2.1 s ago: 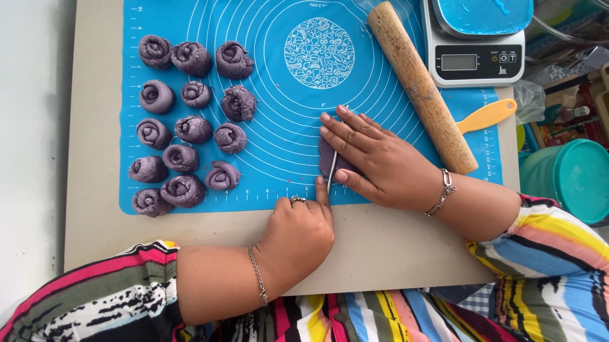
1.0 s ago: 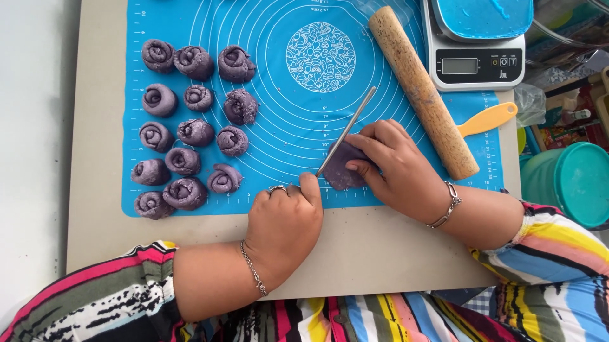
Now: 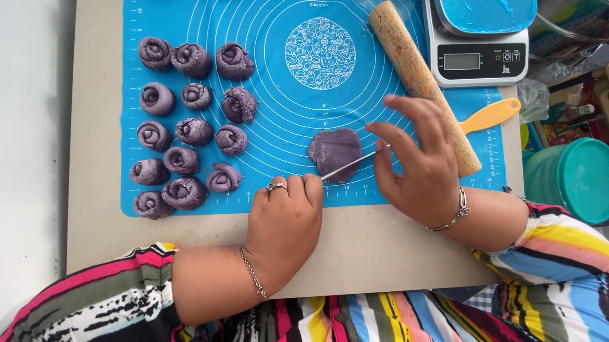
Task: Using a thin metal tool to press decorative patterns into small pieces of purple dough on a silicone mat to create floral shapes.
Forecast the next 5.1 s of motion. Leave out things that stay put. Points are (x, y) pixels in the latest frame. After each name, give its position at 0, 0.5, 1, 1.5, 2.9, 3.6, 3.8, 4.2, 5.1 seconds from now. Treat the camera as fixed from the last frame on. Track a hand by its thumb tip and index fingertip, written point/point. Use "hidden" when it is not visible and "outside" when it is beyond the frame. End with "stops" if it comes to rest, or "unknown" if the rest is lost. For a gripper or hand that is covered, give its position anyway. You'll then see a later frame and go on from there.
thin metal rod: (328, 176) (324, 159) (323, 156) (318, 142) (323, 152) (323, 147) (326, 153) (326, 163) (326, 145)
left hand: (301, 189)/(305, 188) (295, 171)/(314, 158) (338, 206)/(317, 160) (345, 193)/(305, 133) (357, 231)/(308, 160) (348, 212)/(313, 158) (346, 214)/(309, 153) (347, 218)/(308, 164) (345, 202)/(301, 136)
right hand: (379, 140)/(369, 128) (359, 163)/(354, 152) (357, 170)/(351, 148) (337, 174)/(340, 123) (334, 198)/(348, 143) (344, 167)/(341, 129) (347, 177)/(349, 144) (340, 208)/(354, 166) (331, 186)/(347, 128)

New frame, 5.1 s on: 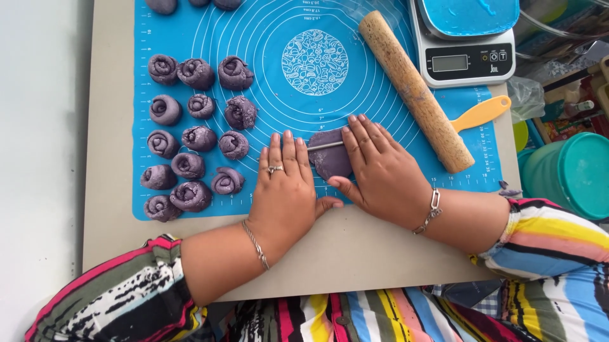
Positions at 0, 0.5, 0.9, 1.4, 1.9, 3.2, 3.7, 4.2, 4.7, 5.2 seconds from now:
left hand: (345, 200)/(300, 139) (349, 218)/(312, 155) (348, 218)/(305, 156) (344, 187)/(301, 127) (348, 202)/(303, 137) (349, 213)/(303, 154) (343, 196)/(302, 134) (343, 193)/(301, 130) (348, 212)/(304, 153) (344, 200)/(302, 143)
right hand: (329, 184)/(342, 130) (335, 193)/(358, 142) (334, 201)/(364, 145) (335, 176)/(355, 118) (333, 185)/(354, 123) (334, 211)/(358, 145) (336, 186)/(352, 124) (336, 176)/(351, 121) (335, 198)/(355, 144) (336, 190)/(356, 139)

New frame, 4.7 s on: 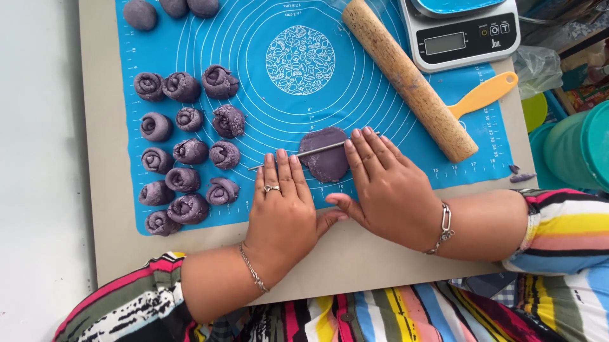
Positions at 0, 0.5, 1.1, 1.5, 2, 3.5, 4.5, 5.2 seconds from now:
left hand: (345, 213)/(295, 156) (340, 200)/(292, 146) (337, 193)/(292, 138) (339, 199)/(292, 143) (340, 201)/(293, 148) (336, 188)/(294, 136) (340, 195)/(294, 152) (339, 199)/(293, 156)
right hand: (328, 200)/(346, 143) (328, 192)/(346, 137) (328, 184)/(342, 129) (327, 189)/(343, 135) (327, 190)/(342, 137) (328, 182)/(339, 126) (327, 195)/(342, 138) (327, 198)/(338, 140)

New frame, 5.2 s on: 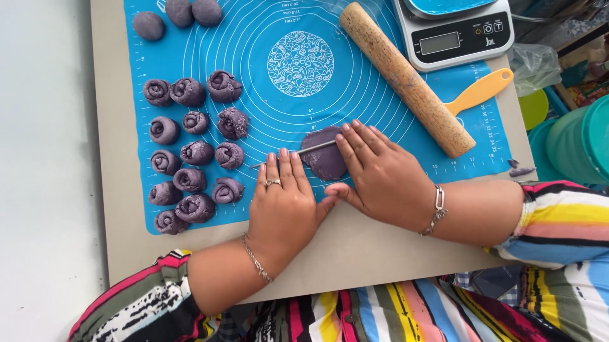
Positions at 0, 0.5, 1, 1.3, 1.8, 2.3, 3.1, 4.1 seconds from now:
thin metal rod: (314, 148) (312, 137) (312, 145) (312, 134) (319, 146) (310, 166) (311, 165) (316, 167)
left hand: (340, 194)/(294, 154) (334, 179)/(294, 136) (339, 184)/(296, 142) (341, 178)/(305, 124) (337, 184)/(299, 131) (340, 208)/(292, 158) (349, 221)/(308, 165) (302, 209)/(310, 181)
right hand: (327, 193)/(337, 137) (327, 174)/(330, 122) (334, 185)/(341, 137) (335, 176)/(344, 125) (339, 177)/(348, 133) (342, 209)/(347, 170) (340, 198)/(346, 150) (324, 175)/(307, 132)

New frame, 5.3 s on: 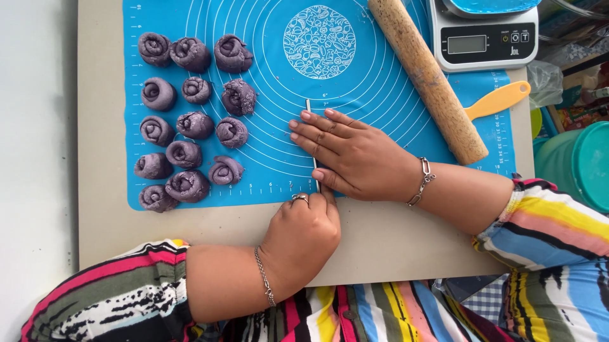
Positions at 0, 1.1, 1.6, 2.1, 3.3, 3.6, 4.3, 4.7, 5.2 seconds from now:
thin metal rod: (316, 168) (324, 171) (318, 150) (319, 135) (330, 150) (323, 149) (319, 152) (317, 156) (315, 157)
left hand: (317, 206)/(329, 185) (329, 215)/(332, 212) (302, 172)/(308, 151) (295, 135)/(303, 130) (296, 151)/(307, 120) (302, 151)/(307, 121) (296, 153)/(302, 129) stops
right hand: (313, 177)/(290, 136) (335, 162)/(312, 133) (348, 145)/(338, 120) (368, 138)/(365, 131) (372, 184)/(349, 163) (367, 196)/(341, 168) (356, 194)/(336, 169) (354, 205)/(327, 176) (344, 198)/(321, 180)

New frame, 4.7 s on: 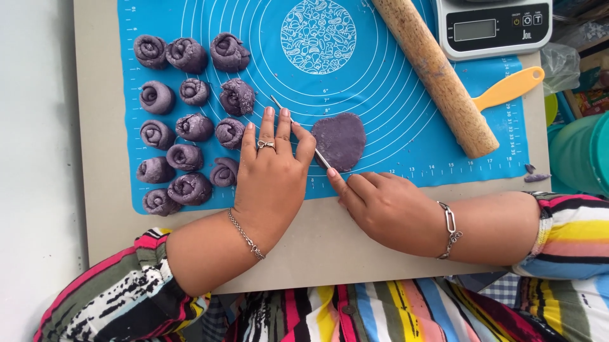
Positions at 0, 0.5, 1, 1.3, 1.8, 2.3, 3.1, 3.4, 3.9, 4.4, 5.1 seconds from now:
thin metal rod: (318, 154) (316, 155) (327, 128) (330, 116) (331, 138) (325, 158) (332, 150) (336, 141) (337, 144) (338, 136) (340, 141)
left hand: (296, 148)/(300, 129) (299, 149)/(300, 130) (296, 146)/(299, 116) (299, 146)/(308, 119) (302, 153)/(315, 139) (303, 171)/(311, 157) (318, 187)/(320, 155) (346, 191)/(316, 139) (350, 197)/(318, 145) (351, 187)/(314, 129) (353, 199)/(316, 141)
right hand: (358, 203)/(329, 174) (347, 196)/(323, 178) (386, 143)/(359, 125) (397, 109)/(379, 110) (405, 95)/(387, 99) (388, 120)/(379, 121) (383, 158)/(370, 137) (352, 171)/(363, 122) (345, 183)/(363, 129) (340, 178)/(360, 118) (340, 188)/(359, 127)

